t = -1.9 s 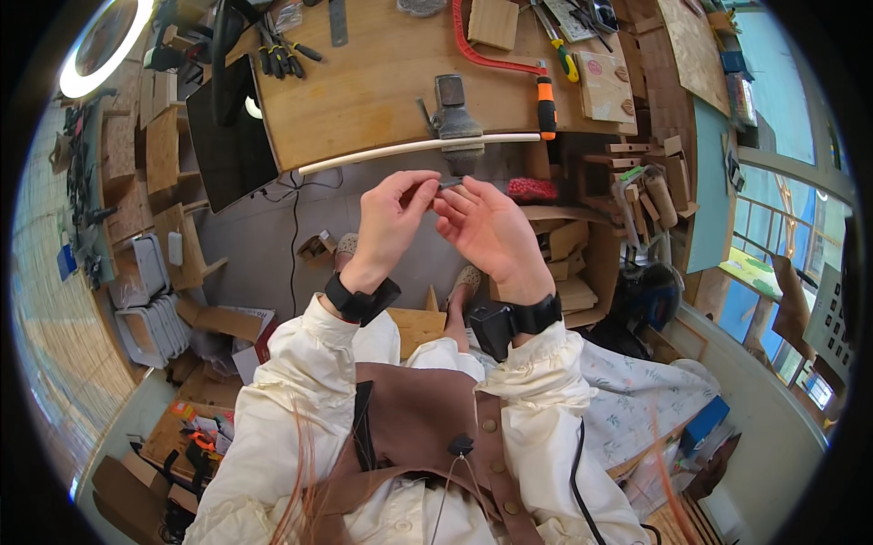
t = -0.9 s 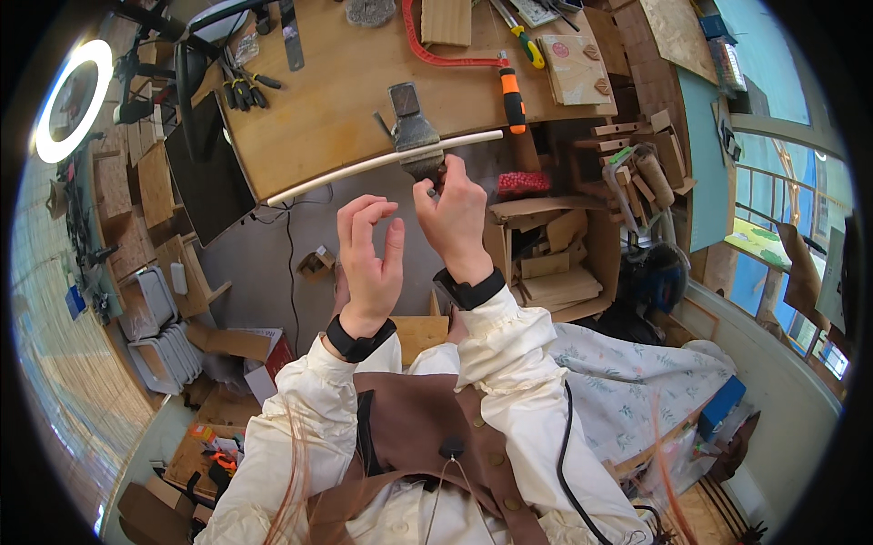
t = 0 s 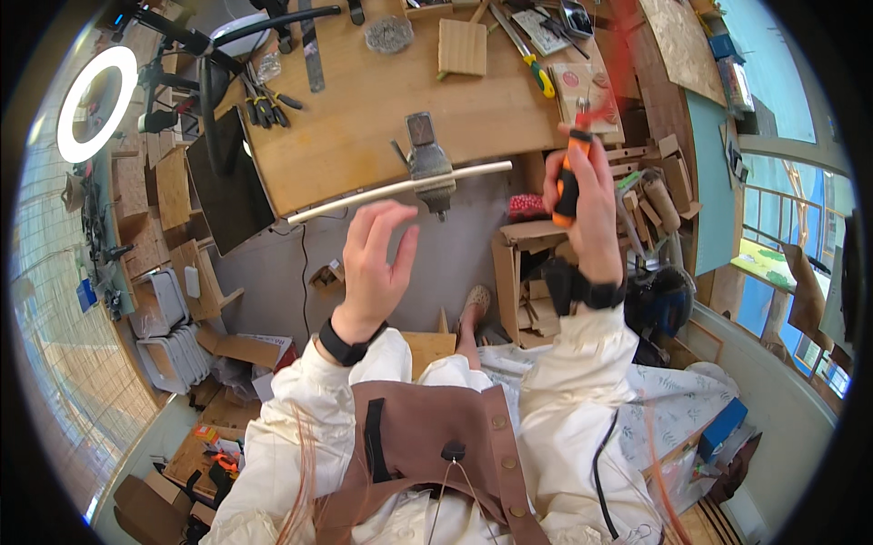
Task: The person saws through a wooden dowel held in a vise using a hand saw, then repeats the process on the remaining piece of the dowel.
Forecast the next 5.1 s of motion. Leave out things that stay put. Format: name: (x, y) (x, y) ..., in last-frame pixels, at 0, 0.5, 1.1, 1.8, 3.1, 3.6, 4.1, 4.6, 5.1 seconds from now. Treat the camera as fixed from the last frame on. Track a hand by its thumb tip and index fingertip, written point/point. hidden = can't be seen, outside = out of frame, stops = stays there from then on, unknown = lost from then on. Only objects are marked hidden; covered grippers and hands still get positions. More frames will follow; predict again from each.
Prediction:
red coping saw with orange handle: (614, 90) (437, 195) (450, 178) (453, 167) (495, 173) (530, 178) (526, 173) (523, 168) (532, 203)
left hand: (410, 229)/(409, 215) (457, 253)/(407, 110) (472, 230)/(436, 110) unknown
right hand: (577, 143)/(562, 133) (467, 252)/(464, 247) (472, 239)/(465, 240) (471, 242)/(462, 245) (481, 237)/(470, 251) (489, 250)/(475, 252) (495, 242)/(477, 250) (492, 245)/(475, 254) (491, 261)/(474, 267)

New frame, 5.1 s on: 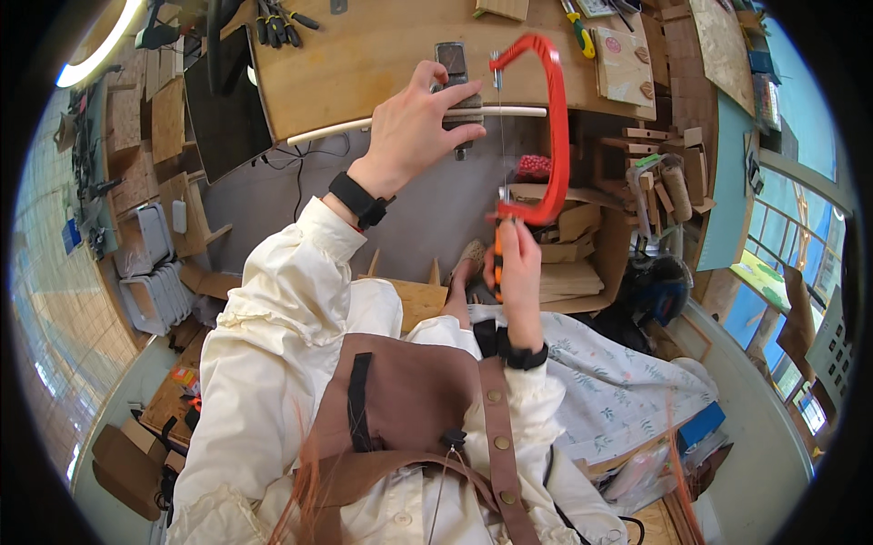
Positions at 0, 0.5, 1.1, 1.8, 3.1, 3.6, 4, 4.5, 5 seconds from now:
red coping saw with orange handle: (559, 157) (534, 105) (521, 129) (516, 117) (536, 100) (512, 150) (517, 116) (516, 125) (521, 122)
left hand: (478, 130)/(474, 87) (481, 129)/(478, 85) (472, 127)/(467, 85) (472, 129)/(468, 86) (475, 128)/(471, 87) (472, 129)/(467, 87) (488, 129)/(492, 103) (522, 124)/(509, 120) (530, 121)/(516, 116)
right hand: (504, 212)/(484, 216) (503, 182)/(489, 197) (496, 197)/(480, 206) (497, 189)/(481, 199) (494, 178)/(484, 204) (495, 202)/(488, 227) (498, 187)/(487, 210) (501, 185)/(492, 210) (502, 187)/(497, 214)

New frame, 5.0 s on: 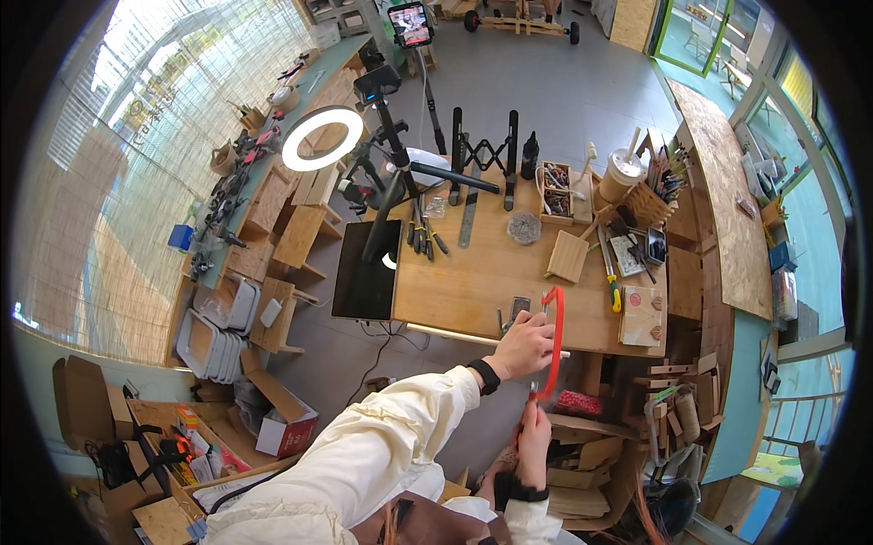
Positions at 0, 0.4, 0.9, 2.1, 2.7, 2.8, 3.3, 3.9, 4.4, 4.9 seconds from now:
red coping saw with orange handle: (557, 357) (567, 342) (560, 366) (551, 344) (548, 333) (547, 358) (544, 339) (552, 351) (546, 364) (560, 334)
right hand: (531, 402)/(522, 422) (535, 393)/(526, 410) (536, 403)/(526, 424) (531, 397)/(520, 413) (523, 392)/(510, 402) (521, 402)/(507, 414) (522, 394)/(508, 404) (520, 395)/(507, 412) (522, 402)/(509, 421) (527, 390)/(513, 410)

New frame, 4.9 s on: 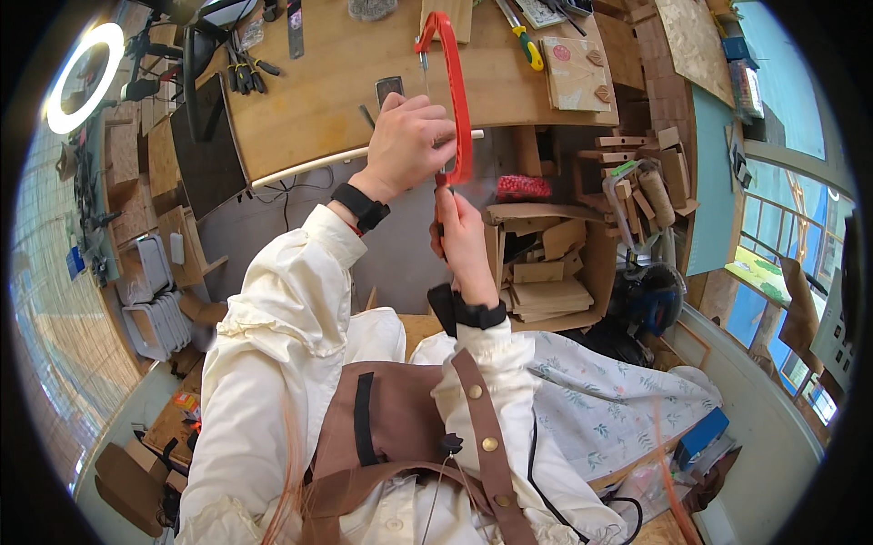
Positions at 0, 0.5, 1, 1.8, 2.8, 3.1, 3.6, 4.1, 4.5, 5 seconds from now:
red coping saw with orange handle: (462, 116) (464, 165) (458, 157) (449, 124) (420, 137) (418, 128) (428, 157) (391, 152) (405, 154) (396, 125)
left hand: (459, 143)/(454, 136) (453, 145)/(449, 137) (456, 143)/(452, 138) (458, 141)/(454, 136) (454, 144)/(449, 135) (453, 143)/(451, 134) (450, 142)/(446, 135) (438, 143)/(438, 135) (440, 148)/(435, 144) (444, 142)/(439, 138)
right hand: (443, 200)/(436, 230) (442, 224)/(435, 252) (444, 216)/(439, 244) (440, 208)/(434, 234) (438, 211)/(436, 235) (439, 206)/(440, 231) (440, 226)/(438, 251) (438, 206)/(438, 228) (431, 208)/(428, 224) (431, 194)/(427, 213)

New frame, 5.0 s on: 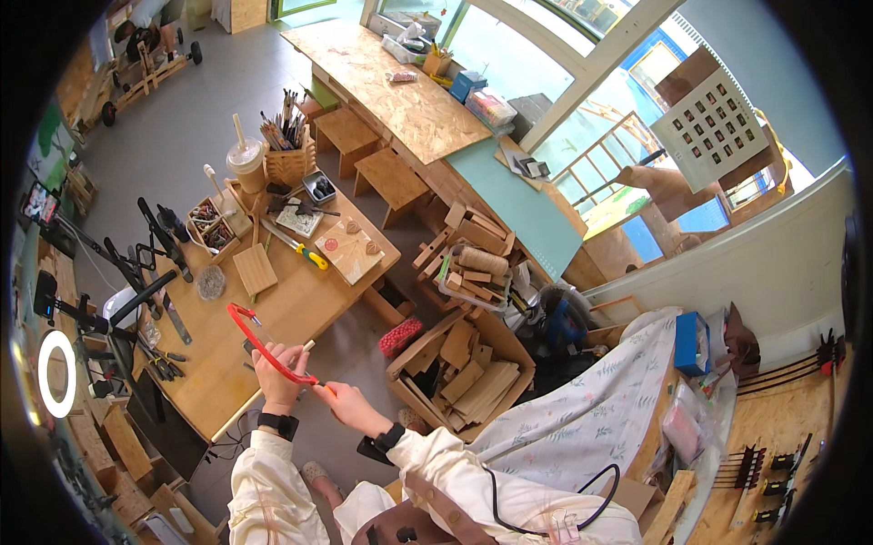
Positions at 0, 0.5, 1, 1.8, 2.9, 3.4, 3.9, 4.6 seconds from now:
red coping saw with orange handle: (271, 360) (271, 362) (283, 355) (301, 357) (309, 368) (289, 353) (353, 360) (272, 304)
short wooden dowel piece: hidden hidden hidden hidden hidden hidden (321, 342) (204, 345)
left hand: (304, 354)/(299, 353) (301, 356)/(295, 355) (312, 352)/(306, 353) (316, 351)/(312, 352) (318, 348)/(314, 353) (320, 348)/(316, 349) (319, 348)/(315, 352) (190, 344)/(199, 345)
right hand: (319, 391)/(329, 404) (315, 392)/(325, 404) (323, 385)/(336, 402) (338, 384)/(356, 401) (352, 393)/(366, 412) (338, 380)/(358, 400) (378, 395)/(389, 415) (333, 296)/(344, 301)

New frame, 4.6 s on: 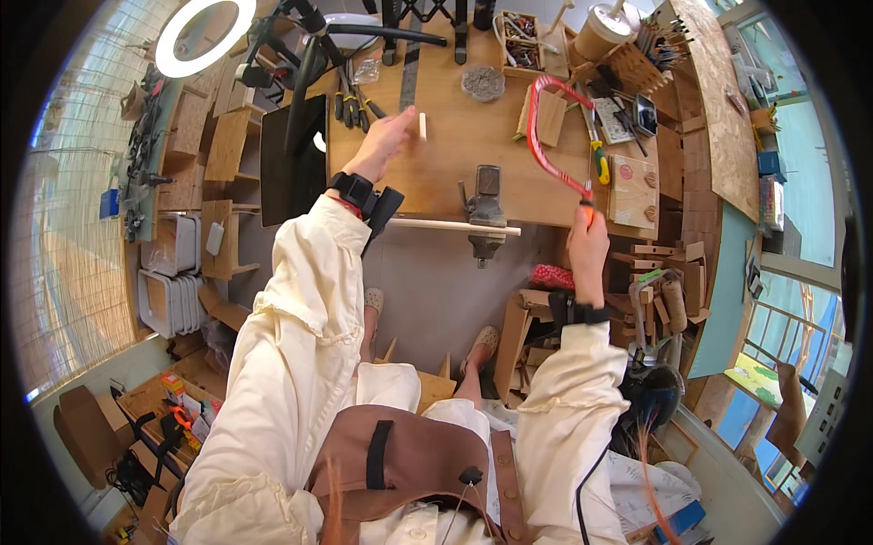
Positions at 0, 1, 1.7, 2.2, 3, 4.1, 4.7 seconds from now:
red coping saw with orange handle: (543, 161) (551, 116) stops
long wooden dowel: (430, 225) (437, 221) (471, 219) (469, 220) (472, 220) (464, 221) (465, 227)
left hand: (407, 112)/(413, 121) (411, 224)/(408, 212) (444, 221)/(464, 207) (443, 221)/(465, 206) (446, 222)/(459, 210) (446, 223)/(457, 213) (489, 250)/(490, 245)
right hand: (580, 208)/(580, 220) (459, 251)/(474, 257) (486, 259)/(499, 265) (517, 251)/(514, 257) (504, 258)/(507, 264) (555, 254)/(560, 248) (590, 227)/(600, 228)

